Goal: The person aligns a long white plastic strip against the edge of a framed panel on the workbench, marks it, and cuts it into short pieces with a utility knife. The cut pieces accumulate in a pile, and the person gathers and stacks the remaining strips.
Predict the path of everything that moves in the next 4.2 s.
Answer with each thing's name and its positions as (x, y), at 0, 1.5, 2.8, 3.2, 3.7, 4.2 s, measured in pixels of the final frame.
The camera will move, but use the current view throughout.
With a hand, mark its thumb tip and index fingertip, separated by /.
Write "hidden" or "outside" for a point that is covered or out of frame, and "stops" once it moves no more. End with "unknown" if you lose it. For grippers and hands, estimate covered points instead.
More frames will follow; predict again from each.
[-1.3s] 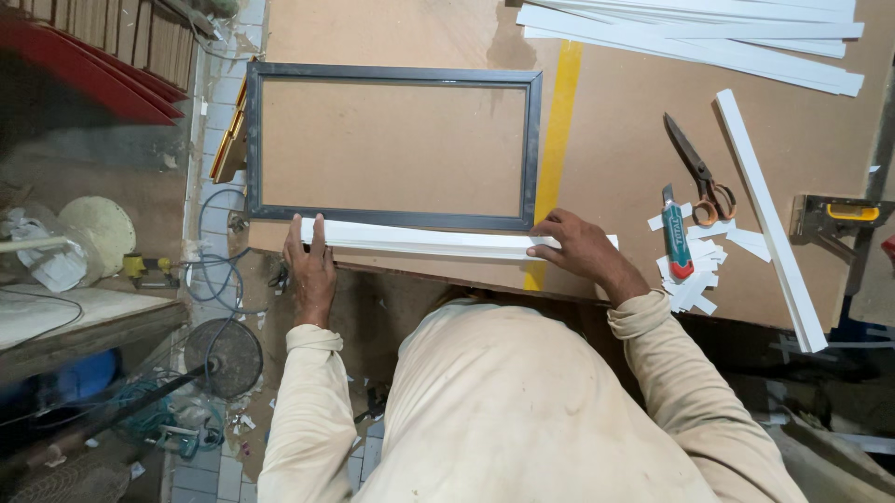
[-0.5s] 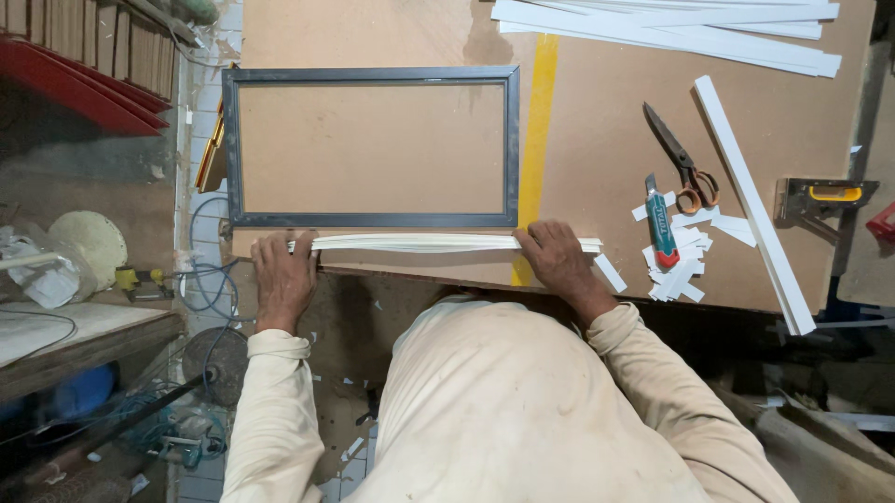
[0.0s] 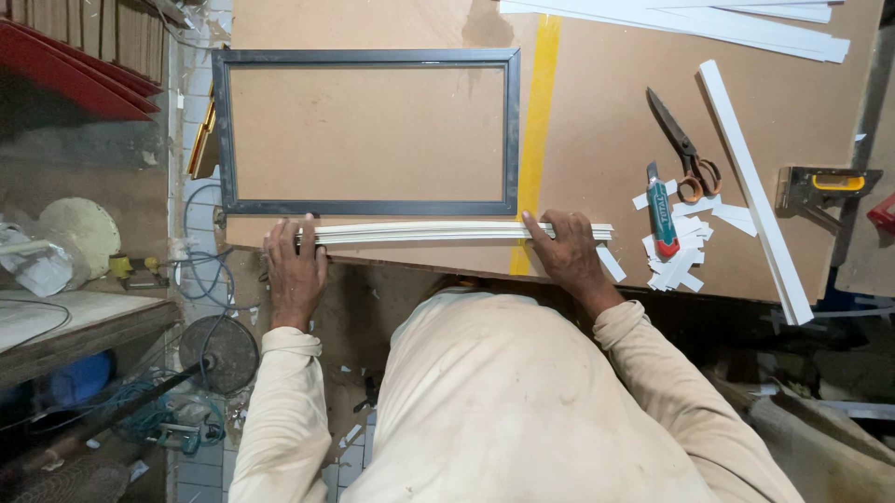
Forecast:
bundle of long white strips: (450, 231) (450, 213) (730, 5) (658, 142) (662, 162) (669, 174)
left hand: (326, 245)/(312, 207) (322, 225)/(318, 200) (771, 161)/(795, 119) (690, 220)/(730, 190) (669, 241)/(716, 206) (643, 245)/(674, 216)
right hand: (533, 233)/(518, 212) (592, 219)/(596, 189) (581, 189)/(599, 154) (568, 202)/(584, 177) (541, 224)/(586, 172) (550, 212)/(574, 180)

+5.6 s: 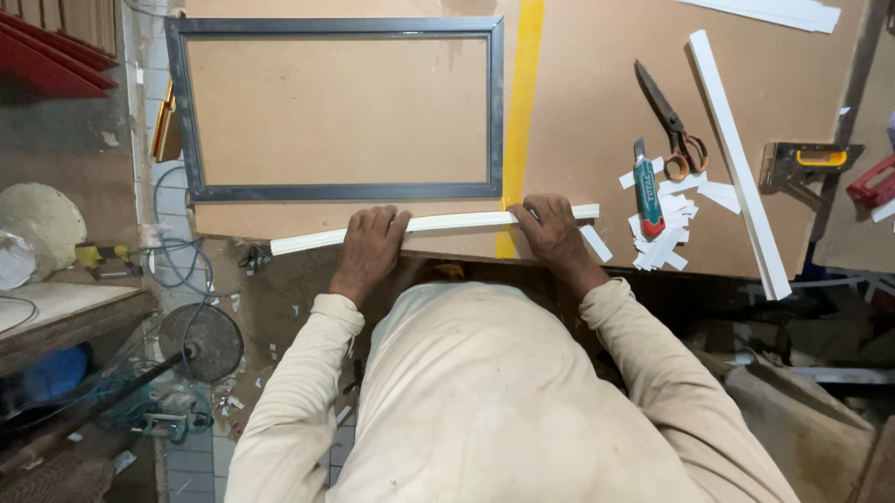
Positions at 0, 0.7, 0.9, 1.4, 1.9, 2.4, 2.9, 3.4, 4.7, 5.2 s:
left hand: (402, 231)/(411, 208) (405, 232)/(416, 212) (405, 234)/(416, 213) (352, 231)/(337, 205) (289, 223)/(272, 196) (289, 223)/(290, 208) (297, 228)/(295, 215) (300, 226)/(299, 216) (293, 229)/(295, 218) (296, 223)/(277, 213)
right hand: (520, 221)/(513, 207) (529, 229)/(520, 212) (509, 236)/(507, 207) (427, 241)/(411, 220) (433, 235)/(411, 214) (430, 232)/(404, 209) (473, 228)/(451, 202) (589, 228)/(583, 201) (585, 203)/(600, 192) (596, 198)/(614, 183)

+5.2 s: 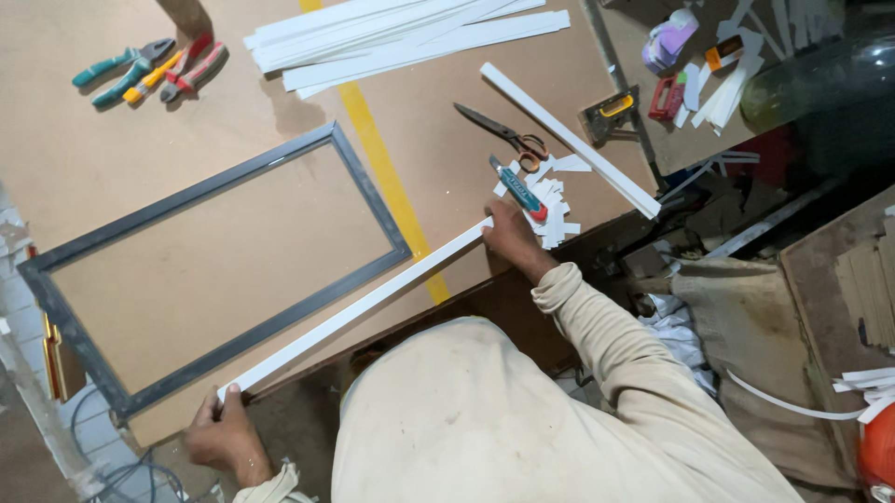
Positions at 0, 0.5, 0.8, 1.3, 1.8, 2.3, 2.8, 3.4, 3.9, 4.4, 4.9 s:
bundle of long white strips: (366, 305) (361, 307) (360, 305) (358, 303) (349, 317) (352, 312) stops
single long white strip: hidden (582, 134) (584, 135) (593, 125) (356, 315) (353, 309) hidden hidden hidden hidden hidden
left hand: (231, 380)/(207, 381) (236, 356)/(215, 365) (238, 359)/(221, 369) (241, 364)/(195, 376) (371, 295)/(365, 276) (249, 363)/(241, 361) (235, 369)/(216, 369) (227, 374)/(205, 387) (217, 382)/(210, 384) (212, 379)/(204, 381) (211, 375)/(205, 381)
right hand: (474, 220)/(481, 202) (546, 155)/(564, 140) (579, 142)/(584, 130) (596, 133)/(602, 112) (446, 284)/(425, 260) (462, 228)/(464, 219) (456, 236)/(460, 224) (459, 255)/(451, 233) (457, 254)/(447, 232) (457, 252)/(446, 233) (461, 257)/(451, 225)

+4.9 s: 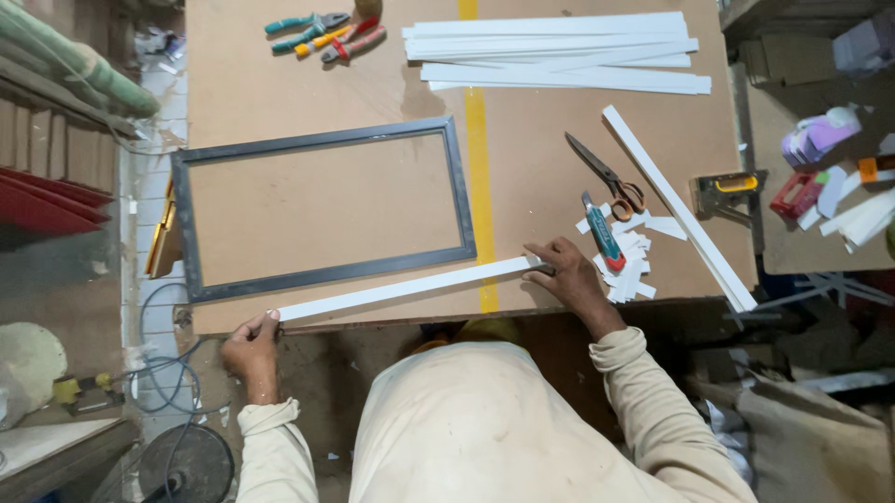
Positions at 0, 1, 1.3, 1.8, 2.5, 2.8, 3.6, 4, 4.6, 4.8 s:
bundle of long white strips: (406, 288) (406, 290) (403, 292) (410, 290) (423, 285) stops
teal and red utility knife: (603, 233) (603, 233) (603, 233) (603, 233) (595, 230) (580, 269) (541, 290) (532, 293) stops
left hand: (273, 299)/(266, 303) (274, 309)/(269, 310) (276, 311)/(265, 312) (489, 295)/(485, 265) (521, 273)/(518, 260) stops
right hand: (525, 278)/(527, 245) (532, 270)/(528, 265) (529, 269)/(529, 268) (527, 269)/(526, 268) (595, 243)/(605, 222) (576, 276)/(576, 279) (537, 290)/(543, 259) (527, 295)/(530, 263) stops

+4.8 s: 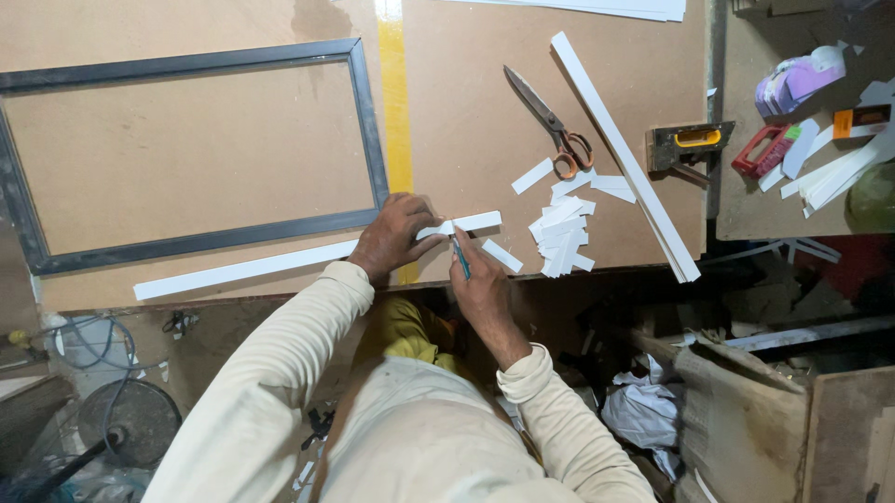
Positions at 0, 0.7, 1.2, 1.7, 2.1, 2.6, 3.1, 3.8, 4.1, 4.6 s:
teal and red utility knife: (460, 257) (464, 273) (464, 260) (460, 259) (463, 274) (465, 258) (460, 259) (468, 254) (462, 255) (467, 282)
right hand: (455, 257)/(457, 222) (460, 272)/(463, 241) (460, 260)/(466, 228) (456, 259)/(458, 226) (458, 272)/(462, 241) (459, 257)/(464, 226) (457, 256)/(458, 226) (462, 258)/(467, 226) (458, 258)/(458, 224) (461, 284)/(464, 252)

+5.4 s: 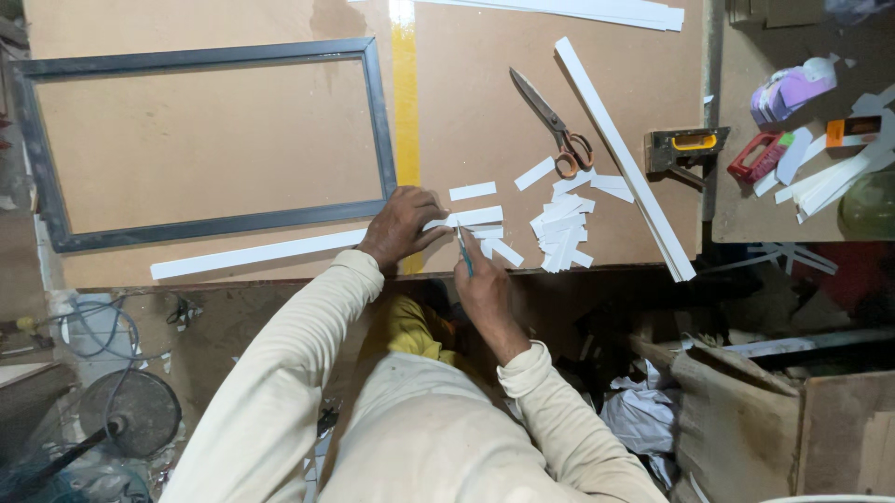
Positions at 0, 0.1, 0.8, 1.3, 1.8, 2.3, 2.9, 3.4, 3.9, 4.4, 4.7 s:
teal and red utility knife: (466, 254) (467, 274) (466, 248) (467, 262) (470, 247) (463, 248) (474, 248) (483, 251) (477, 256) (464, 250) (462, 270)
right hand: (461, 256)/(462, 222) (460, 273)/(461, 239) (461, 247)/(462, 215) (461, 260)/(464, 231) (464, 248)/(467, 217) (459, 250)/(461, 220) (467, 246)/(473, 213) (474, 245)/(486, 213) (470, 251)/(480, 219) (456, 247)/(461, 215) (458, 268)/(463, 235)

